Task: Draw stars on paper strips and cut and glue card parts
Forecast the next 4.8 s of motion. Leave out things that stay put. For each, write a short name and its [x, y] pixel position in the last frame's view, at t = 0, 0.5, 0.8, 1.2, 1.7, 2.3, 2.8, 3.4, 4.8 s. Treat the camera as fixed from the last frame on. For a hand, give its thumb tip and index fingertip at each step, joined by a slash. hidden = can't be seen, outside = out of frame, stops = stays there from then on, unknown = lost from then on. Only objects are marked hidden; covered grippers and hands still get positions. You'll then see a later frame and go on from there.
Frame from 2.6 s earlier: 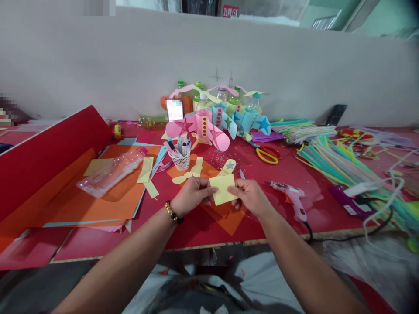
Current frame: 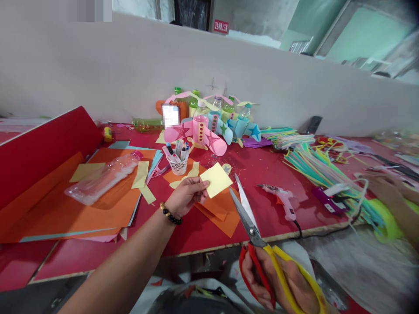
yellow paper square: [216, 180] [217, 180] [217, 181] [219, 182] [224, 189] [224, 190] [228, 195] [226, 193] [222, 199]
scissors with red and yellow handles: hidden hidden hidden [258, 240] [256, 236] [254, 237] [250, 229] [264, 219] [260, 199]
left hand: [211, 183]/[205, 190] [211, 183]/[206, 191] [212, 183]/[206, 190] [214, 185]/[207, 193] [218, 191]/[212, 198] [218, 191]/[212, 199] [222, 197]/[215, 205] [220, 194]/[213, 202] [221, 199]/[210, 202]

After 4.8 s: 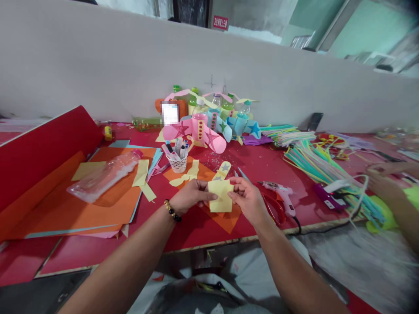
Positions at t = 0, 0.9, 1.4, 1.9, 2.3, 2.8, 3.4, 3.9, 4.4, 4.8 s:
yellow paper square: [221, 196] [226, 209] [231, 205] [229, 204] [229, 202] [219, 211] [222, 239] [221, 239] [220, 245] [220, 246]
yellow paper square: hidden [209, 175] [213, 183] [191, 205] [177, 211] [178, 216] stops
left hand: [219, 196]/[209, 199] [207, 177]/[199, 184] [211, 185]/[203, 187] [190, 204]/[185, 207] [161, 221]/[175, 211] [219, 229]/[230, 223] [221, 222]/[220, 222] [220, 221]/[217, 232] [218, 225]/[216, 231] [218, 227]/[217, 231]
right hand: [229, 191]/[229, 181] [238, 202]/[234, 199] [243, 205]/[243, 197] [240, 202]/[240, 195] [240, 201]/[240, 191] [227, 215]/[226, 206] [227, 223]/[225, 222] [228, 224]/[224, 225] [224, 229]/[221, 227] [222, 229]/[219, 230]

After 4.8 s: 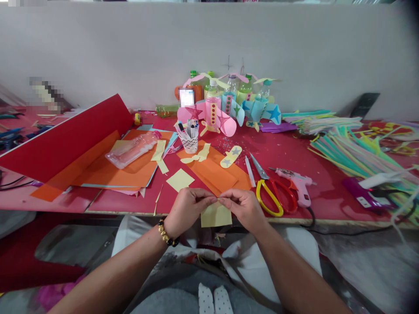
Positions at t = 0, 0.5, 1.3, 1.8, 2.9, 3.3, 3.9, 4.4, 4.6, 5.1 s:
left hand: [217, 199]/[216, 203] [216, 197]/[216, 204] [218, 198]/[217, 204] [214, 198]/[215, 201] [215, 200]/[216, 200] [211, 190]/[213, 202] [214, 196]/[215, 200] [214, 197]/[214, 202] [214, 197]/[211, 207] [217, 199]/[215, 205]

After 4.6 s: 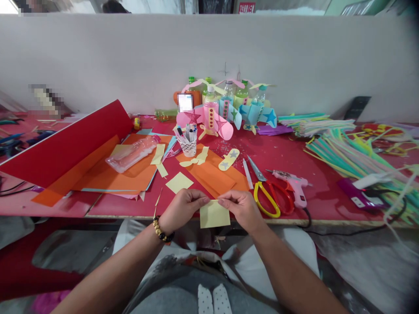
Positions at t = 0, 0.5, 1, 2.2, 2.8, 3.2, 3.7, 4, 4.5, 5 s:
yellow paper square: [215, 215] [214, 215] [214, 216] [219, 196] [219, 182] [219, 183] [219, 185] [218, 186] [221, 185] [221, 183]
left hand: [212, 199]/[209, 209] [215, 201]/[213, 207] [215, 204]/[213, 206] [220, 187]/[219, 184] [221, 173]/[222, 174] [220, 175]/[221, 176] [220, 176]/[220, 179] [220, 178]/[220, 180] [220, 178]/[218, 178] [220, 176]/[218, 177]
right hand: [218, 200]/[216, 202] [217, 201]/[215, 203] [216, 203]/[215, 205] [222, 186]/[221, 185] [223, 173]/[222, 173] [223, 176]/[222, 177] [223, 176]/[223, 181] [223, 177]/[222, 182] [226, 177]/[223, 181] [225, 175]/[224, 179]

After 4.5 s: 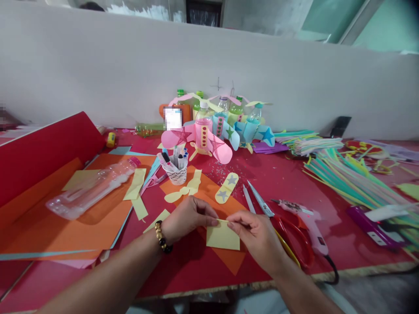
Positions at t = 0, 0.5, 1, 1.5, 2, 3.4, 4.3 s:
yellow paper square: [223, 235] [223, 233] [221, 233] [221, 236] [222, 235] [222, 233] [228, 250]
left hand: [222, 225]/[218, 221] [222, 222]/[218, 220] [222, 221]/[221, 220] [222, 223]/[221, 217] [223, 220]/[221, 216] [223, 225]/[219, 219] [227, 239]/[224, 228]
right hand: [229, 222]/[226, 228] [229, 219]/[227, 225] [228, 218]/[225, 222] [228, 222]/[224, 221] [229, 222]/[225, 220] [228, 223]/[223, 219] [235, 238]/[231, 232]

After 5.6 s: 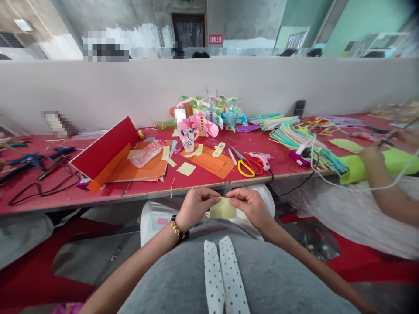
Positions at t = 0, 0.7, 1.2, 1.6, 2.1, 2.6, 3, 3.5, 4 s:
yellow paper square: [223, 208] [221, 212] [220, 211] [211, 179] stops
left hand: [222, 198]/[222, 199] [219, 201]/[220, 200] [217, 201]/[218, 198] [209, 173]/[209, 171] [209, 173]/[208, 171] [209, 173]/[207, 173] stops
right hand: [229, 199]/[225, 196] [226, 201]/[222, 202] [223, 200]/[221, 200] [212, 173]/[210, 173] stops

